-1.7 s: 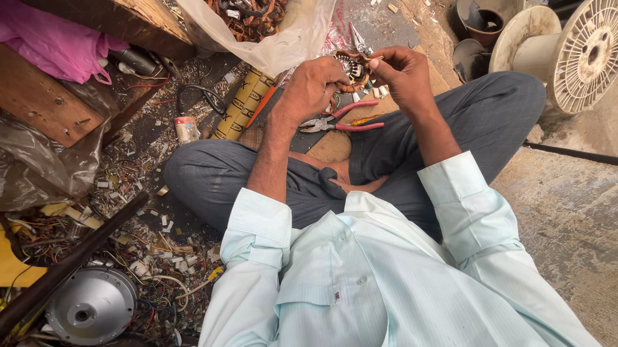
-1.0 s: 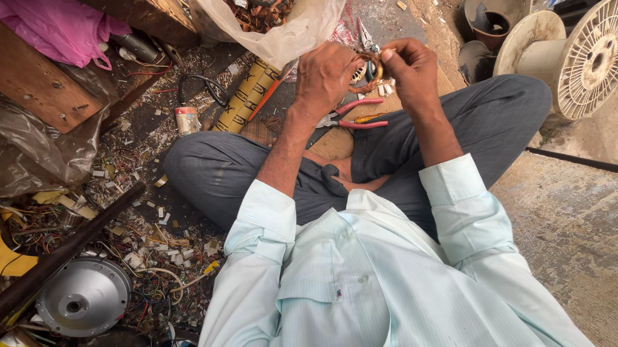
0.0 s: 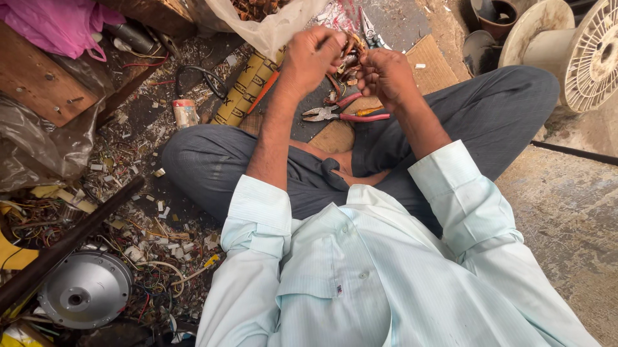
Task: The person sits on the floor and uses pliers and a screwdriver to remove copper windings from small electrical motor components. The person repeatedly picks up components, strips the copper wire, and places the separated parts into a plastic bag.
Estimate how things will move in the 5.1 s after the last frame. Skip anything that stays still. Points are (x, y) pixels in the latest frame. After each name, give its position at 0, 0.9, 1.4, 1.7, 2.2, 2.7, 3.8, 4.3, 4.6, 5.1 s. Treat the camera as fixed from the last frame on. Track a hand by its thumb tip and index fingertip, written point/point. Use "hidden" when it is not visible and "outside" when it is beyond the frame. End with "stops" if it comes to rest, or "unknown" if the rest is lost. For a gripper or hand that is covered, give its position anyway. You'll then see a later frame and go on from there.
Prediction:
copper winding coil: (351, 56) (364, 69) (366, 65) (365, 66) (376, 73) (394, 60) (379, 64) (389, 48) stops
left hand: (341, 37)/(342, 44) (363, 56)/(368, 46) (356, 54)/(361, 40) (349, 55)/(359, 48) (361, 68)/(371, 56) (358, 65)/(358, 50) (371, 55)/(366, 46) (371, 56)/(365, 43) (368, 55)/(364, 39) (367, 59)/(359, 27)
right hand: (364, 58)/(358, 62) (371, 65)/(365, 78) (380, 64)/(377, 70) (379, 67)/(376, 72) (373, 67)/(382, 76) (396, 56)/(403, 70) (375, 58)/(378, 64) (400, 43)/(403, 32) (396, 40)/(404, 36) (394, 42)/(403, 38)

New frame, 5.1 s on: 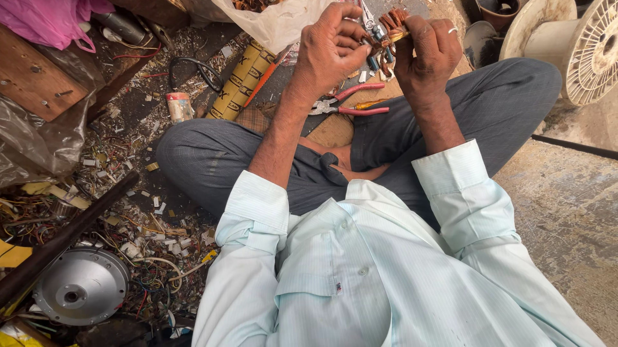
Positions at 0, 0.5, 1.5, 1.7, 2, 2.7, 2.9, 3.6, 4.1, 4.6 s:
copper winding coil: (390, 35) (388, 35) (382, 53) (419, 34) (417, 32) (428, 21) (426, 22) (412, 30) (404, 46) (423, 48)
orange-handled screwdriver: (364, 105) (364, 105) (364, 105) (364, 105) (364, 105) (374, 113) (372, 116) (378, 70) (336, 86) (384, 104)
left hand: (367, 45)/(359, 10) (343, 35)/(350, 27) (367, 52)/(370, 33) (349, 71)/(351, 60) (363, 108)/(366, 102) (363, 116)/(374, 98) (373, 125)/(378, 103) (373, 87)/(374, 52) (370, 88)/(348, 50) (387, 135)/(391, 106)
right hand: (396, 26)/(406, 22) (399, 30)/(405, 23) (400, 25)/(369, 42) (434, 10)/(406, 30) (437, 7)/(408, 21) outside/(422, 10) outside/(418, 10) (421, 15)/(406, 20) (416, 26)/(395, 32) (439, 33)/(412, 36)

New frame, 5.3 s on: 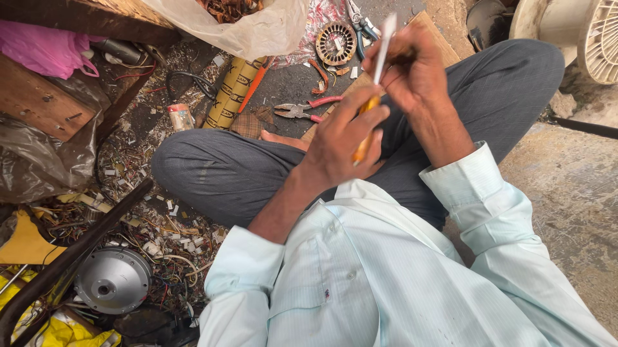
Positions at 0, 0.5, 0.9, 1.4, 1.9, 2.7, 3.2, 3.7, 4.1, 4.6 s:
copper winding coil: (400, 52) (390, 60) (376, 58) (355, 81) (355, 82) (361, 74) (367, 66) (360, 73) (360, 81) (368, 62)
orange-handled screwdriver: (371, 108) (353, 119) (309, 105) (271, 94) stops
left hand: (377, 134)/(382, 111) (350, 154)/(355, 131) (325, 96)/(319, 83) (337, 81)/(334, 69) (339, 88)/(337, 70) (339, 89)/(343, 73) (341, 84)/(337, 80) (346, 86)/(343, 78) (343, 82)/(340, 74) (344, 83)/(342, 69)
right hand: (404, 33)/(385, 36) (400, 31)/(377, 39) (384, 34)/(366, 46) (358, 56)/(350, 62) (357, 59)/(348, 65) (362, 55)/(353, 61) (353, 63)/(358, 58) (360, 57)/(355, 65) (361, 57)/(350, 67) (359, 54)/(361, 52)

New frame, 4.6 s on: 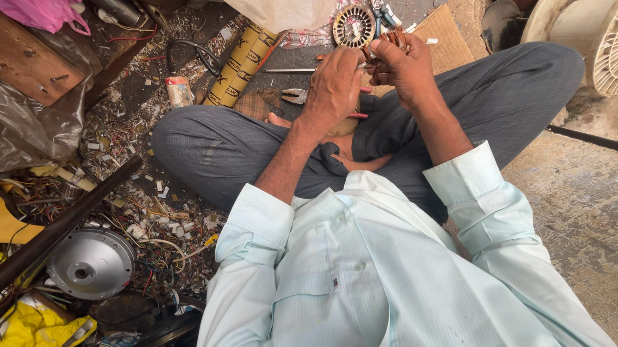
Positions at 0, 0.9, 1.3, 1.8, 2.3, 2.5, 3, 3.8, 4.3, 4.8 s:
copper winding coil: (386, 52) (389, 46) (389, 45) (387, 47) (382, 58) (375, 59) (381, 56) (385, 50) stops
left hand: (360, 72)/(360, 57) (363, 69)/(362, 59) (362, 68)/(356, 55) (352, 60)/(354, 48) (335, 40)/(334, 30) (349, 67)/(350, 56) (362, 70)/(359, 60) (358, 61)/(359, 57) stops
right hand: (378, 43)/(379, 43) (383, 42)/(392, 25) (379, 45)/(394, 21) (373, 53)/(386, 29) (374, 50)/(376, 44) (383, 42)/(379, 40) (377, 48)/(380, 42) (379, 45)/(390, 28) (364, 65)/(386, 30) (366, 67)/(384, 32)

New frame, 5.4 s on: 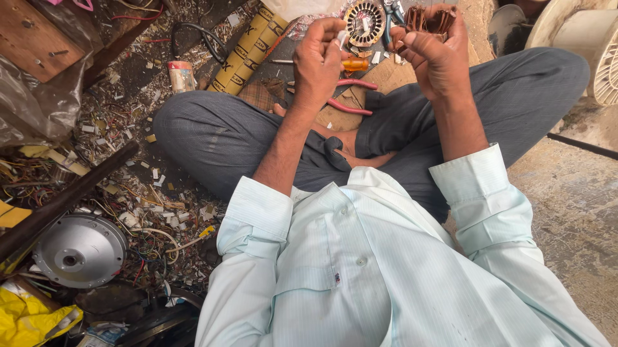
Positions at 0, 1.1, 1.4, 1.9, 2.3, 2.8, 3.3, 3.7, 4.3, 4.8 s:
copper winding coil: (428, 23) (368, 39) (335, 25) (317, 21) (318, 29) (344, 39) (342, 36) (343, 14) (381, 20) (396, 16)
red-handled pliers: (336, 94) (336, 94) (331, 93) (332, 100) (386, 55) (425, 9) outside outside stops
orange-handled cutting blade: (276, 44) (276, 44) (276, 44) hidden hidden hidden hidden hidden (238, 61) (286, 37)
left hand: (335, 43)/(340, 25) (361, 44)/(356, 27) (339, 32)/(331, 18) (322, 25)/(311, 11) (325, 35)/(317, 16) (333, 34)/(335, 37) (325, 37)/(332, 38) (332, 31)/(338, 26) (275, 34)/(269, 26) (281, 40)/(273, 33)
right hand: (412, 37)/(427, 11) (400, 32)/(395, 25) (348, 116)/(344, 91) (343, 117)/(345, 103) (413, 89)/(398, 67) (425, 35)/(430, 27) (383, 10)/outside (358, 33)/(366, 24) outside outside

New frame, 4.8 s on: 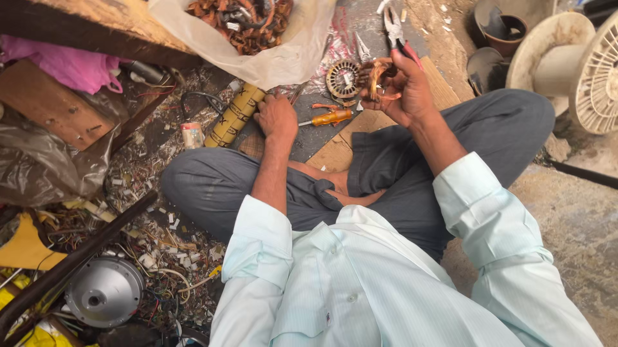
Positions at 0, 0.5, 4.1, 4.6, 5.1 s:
copper winding coil: (380, 82) (376, 60) hidden hidden hidden
orange-handled cutting blade: (290, 99) (335, 93) hidden hidden (344, 87)
left hand: (285, 102)/(279, 95) (339, 103)/(328, 73) (352, 96)/(350, 86) (351, 97)/(349, 85) (346, 101)/(342, 78)
right hand: (398, 55)/(373, 63) (371, 41)/(381, 47) unknown

